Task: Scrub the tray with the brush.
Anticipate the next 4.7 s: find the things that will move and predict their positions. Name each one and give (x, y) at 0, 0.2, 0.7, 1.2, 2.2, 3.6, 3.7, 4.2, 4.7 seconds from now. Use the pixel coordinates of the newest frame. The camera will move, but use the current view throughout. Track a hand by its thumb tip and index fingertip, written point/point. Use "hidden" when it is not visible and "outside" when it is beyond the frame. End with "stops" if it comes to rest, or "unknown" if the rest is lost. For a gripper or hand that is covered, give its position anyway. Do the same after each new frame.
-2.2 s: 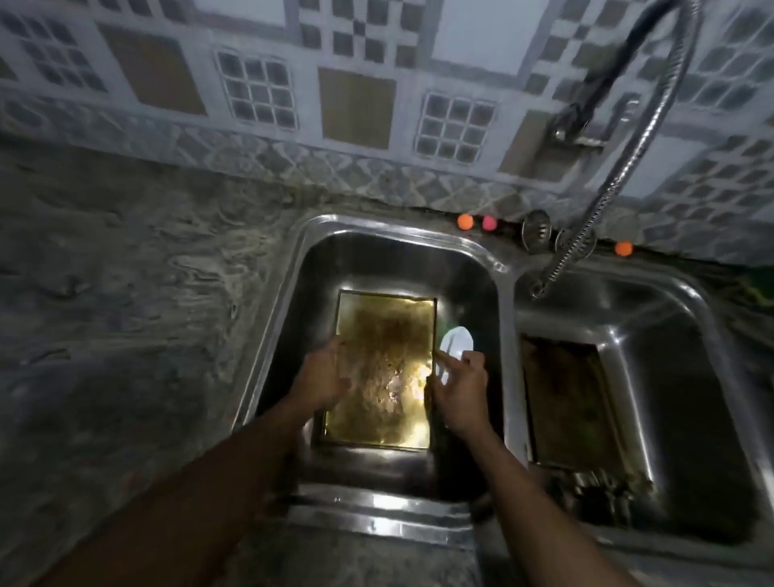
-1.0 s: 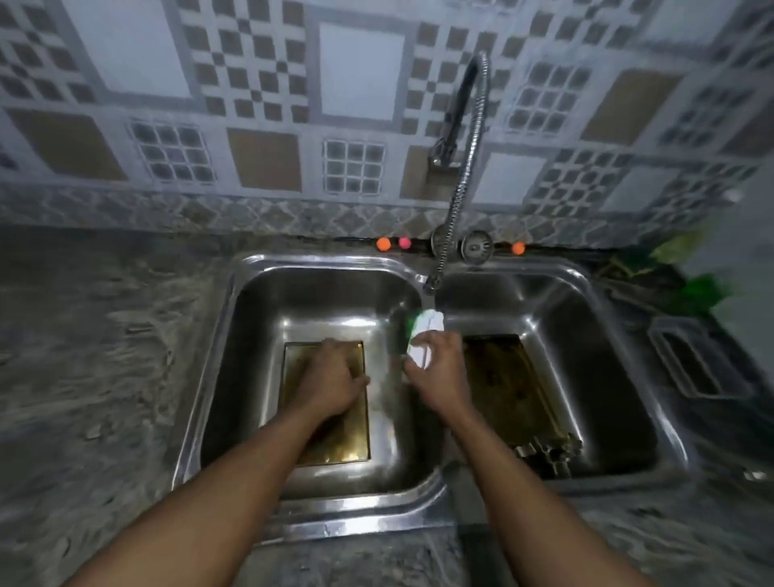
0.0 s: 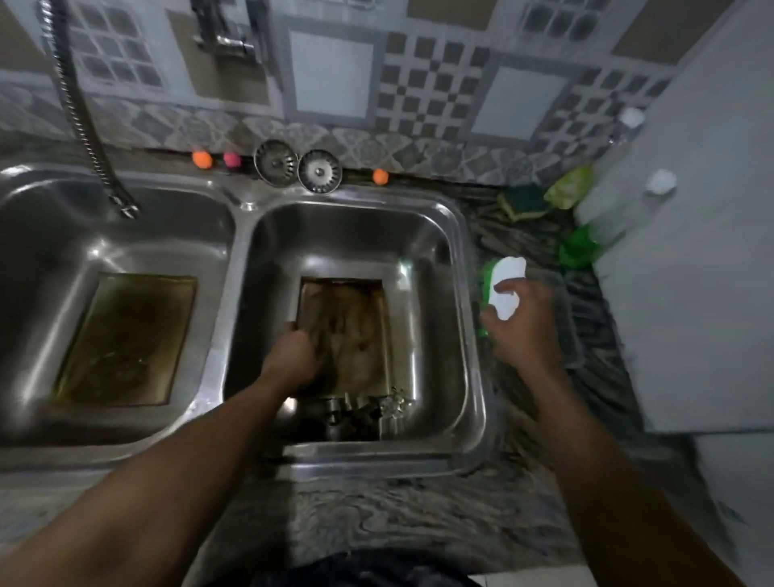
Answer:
white scrub brush with green bristles: (504, 287) (534, 281) (527, 297) (520, 295) (530, 284) (385, 202) (359, 200) (352, 177) (320, 189)
golden metal tray with dark streaks: (343, 338) (347, 337) (344, 338) (349, 338) (359, 318) (373, 270) (380, 274) (376, 259) (367, 240)
left hand: (316, 349)/(303, 340) (330, 352)/(317, 354) (318, 365)/(311, 354) (309, 351)/(313, 324) (328, 335)/(339, 306) (320, 281)/(309, 225) (326, 282)/(310, 219) (323, 268)/(302, 200) (303, 256)/(285, 188)
right hand: (487, 310)/(496, 290) (514, 302)/(529, 278) (514, 317)/(521, 293) (509, 310)/(535, 270) (515, 308)/(551, 253) (373, 220)/(412, 137) (353, 212)/(388, 139) (340, 189)/(379, 119) (310, 207)/(342, 131)

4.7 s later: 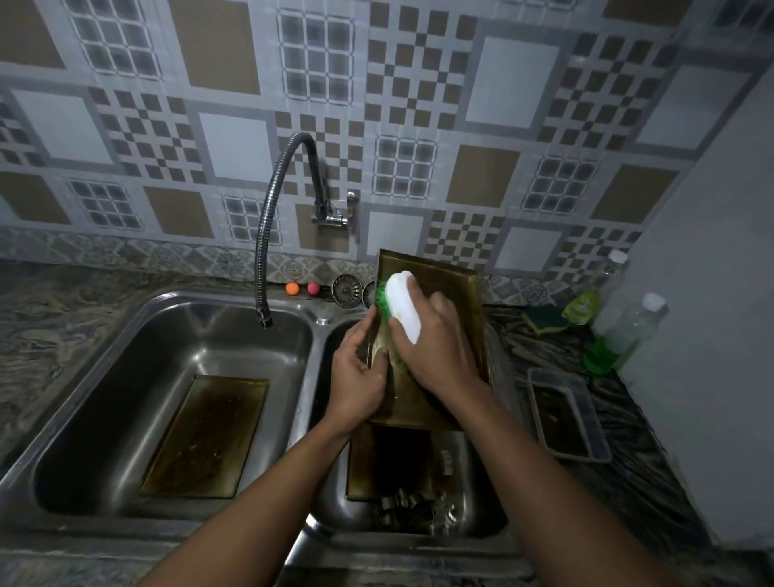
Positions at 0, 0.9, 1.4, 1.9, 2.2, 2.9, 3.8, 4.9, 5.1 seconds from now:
white scrub brush with green bristles: (400, 306) (399, 338) (417, 345) (447, 325) (448, 329) (414, 277) (402, 337) (478, 301) (476, 291)
golden metal tray with dark streaks: (429, 341) (415, 326) (405, 327) (406, 315) (397, 321) (421, 340) (418, 311) (410, 319) (413, 319)
left hand: (383, 352)/(375, 305) (363, 331)/(358, 298) (361, 332)/(355, 301) (364, 318)/(359, 288) (357, 323)/(350, 293) (377, 335)/(376, 303) (369, 320)/(362, 292) (350, 321)/(345, 288) (360, 314)/(353, 287)
right hand: (394, 317)/(416, 271) (392, 353)/(410, 303) (408, 359)/(428, 311) (433, 337)/(459, 297) (436, 340)/(460, 299) (405, 286)/(428, 245) (390, 352)/(414, 306) (467, 310)/(472, 282) (455, 317)/(465, 283)

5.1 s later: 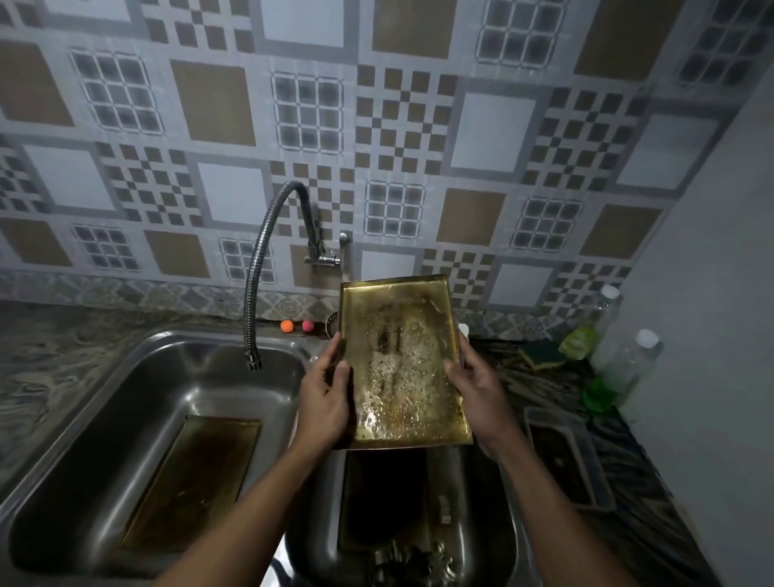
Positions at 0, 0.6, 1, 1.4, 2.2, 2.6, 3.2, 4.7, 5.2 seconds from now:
white scrub brush with green bristles: (463, 333) (441, 342) (422, 353) (394, 357) (388, 338) (378, 336) (378, 392) (443, 319) (395, 336)
golden metal tray with dark streaks: (400, 362) (384, 378) (397, 369) (384, 403) (397, 417) (393, 418) (378, 377) (418, 410) (397, 399)
left hand: (347, 357)/(341, 329) (430, 306)/(414, 272) (396, 312)/(378, 271) (347, 342)/(330, 296) (358, 349)/(352, 313) (359, 349)/(351, 315) (331, 328)/(312, 299) (367, 342)/(362, 307) (356, 331)/(346, 299)
right hand: (442, 359)/(453, 324) (427, 390)/(432, 344) (390, 392)/(407, 346) (382, 367)/(401, 324) (381, 348)/(403, 304) (374, 344)/(397, 300) (370, 414)/(385, 362) (436, 326)/(459, 295) (390, 344)/(413, 302)

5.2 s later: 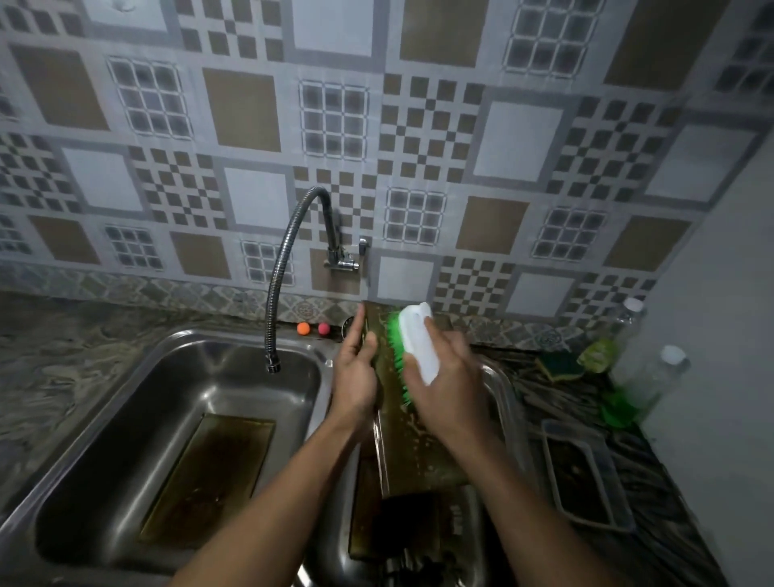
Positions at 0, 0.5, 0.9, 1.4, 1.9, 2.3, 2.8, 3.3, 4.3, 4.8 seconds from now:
white scrub brush with green bristles: (415, 345) (418, 370) (459, 395) (441, 377) (471, 378) (486, 384) (350, 439) (244, 434) (258, 453) (254, 421)
golden metal tray with dark streaks: (414, 408) (406, 398) (409, 399) (410, 401) (410, 406) (414, 407) (286, 463) (185, 455) (203, 471) (210, 473)
left hand: (374, 338)/(365, 306) (369, 336)/(358, 305) (362, 338)/(353, 307) (394, 340)/(399, 320) (380, 361)/(372, 325) (375, 420)/(362, 376) (244, 485)/(244, 437) (153, 458)/(161, 427) (162, 478)/(179, 462) (202, 445)/(209, 418)
right hand: (409, 353)/(433, 311) (412, 387)/(432, 342) (458, 392)/(465, 366) (395, 424)/(422, 370) (461, 405)/(453, 365) (469, 408)/(471, 369) (333, 456)/(335, 415) (217, 457)/(226, 424) (237, 478)/(249, 450) (246, 436)/(255, 407)

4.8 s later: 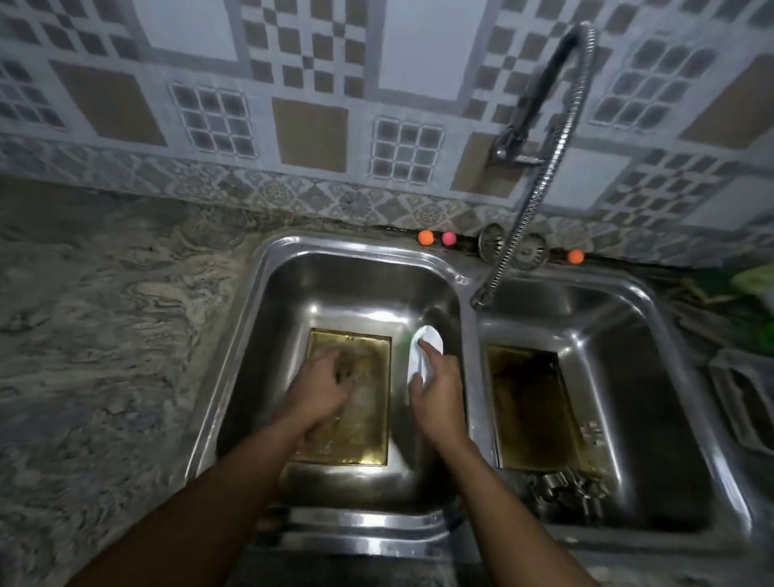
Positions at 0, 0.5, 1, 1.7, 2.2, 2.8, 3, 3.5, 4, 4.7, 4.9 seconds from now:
white scrub brush with green bristles: (423, 356) (604, 374) (766, 381) (761, 385) (757, 385) (764, 384) (758, 389) outside outside (767, 301) (758, 276)
dark brown stained metal tray: (532, 408) (532, 408) (535, 408) (523, 405) (530, 403) (542, 395) (545, 390) (561, 379) (628, 293) (700, 301) (711, 338)
left hand: (354, 376)/(347, 346) (542, 385)/(533, 353) (545, 413)/(519, 398) (510, 415)/(503, 401) (515, 410)/(509, 383) (527, 404)/(537, 370) (530, 397)/(535, 365) (541, 387)/(555, 356) (590, 350)/(628, 303) (672, 327)/(682, 276) (682, 354)/(691, 302)
right hand: (418, 373)/(419, 340) (606, 389)/(605, 355) (765, 393)/(767, 364) (744, 396)/(763, 369) (745, 399)/(764, 362) (751, 402)/outside (748, 407)/(769, 365) outside (761, 321)/outside (753, 323)/outside (747, 294)/outside

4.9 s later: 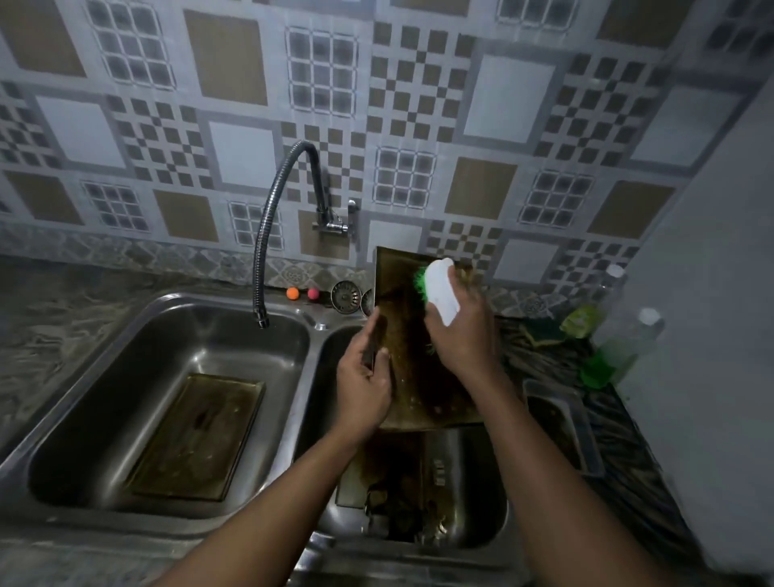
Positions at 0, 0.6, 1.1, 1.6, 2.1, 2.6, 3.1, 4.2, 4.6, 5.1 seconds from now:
white scrub brush with green bristles: (439, 290) (395, 328) (396, 322) (412, 348) (435, 357) (447, 326) (449, 321) (436, 361) (388, 368) (490, 326)
dark brown stained metal tray: (423, 341) (409, 358) (402, 360) (382, 340) (386, 345) (406, 347) (420, 359) (392, 345) (399, 333) (378, 335)
left hand: (383, 348)/(377, 306) (360, 353)/(356, 323) (355, 354)/(350, 325) (343, 338)/(336, 313) (346, 343)/(336, 317) (363, 341)/(355, 312) (376, 350)/(373, 323) (352, 341)/(345, 316) (354, 337)/(347, 312) (327, 332)/(322, 307)
right hand: (430, 303)/(457, 263) (390, 341)/(406, 297) (390, 337)/(403, 295) (399, 361)/(416, 322) (424, 368)/(445, 331) (436, 337)/(459, 304) (438, 327)/(460, 301) (425, 372)/(442, 334) (378, 385)/(396, 339) (488, 327)/(495, 304)

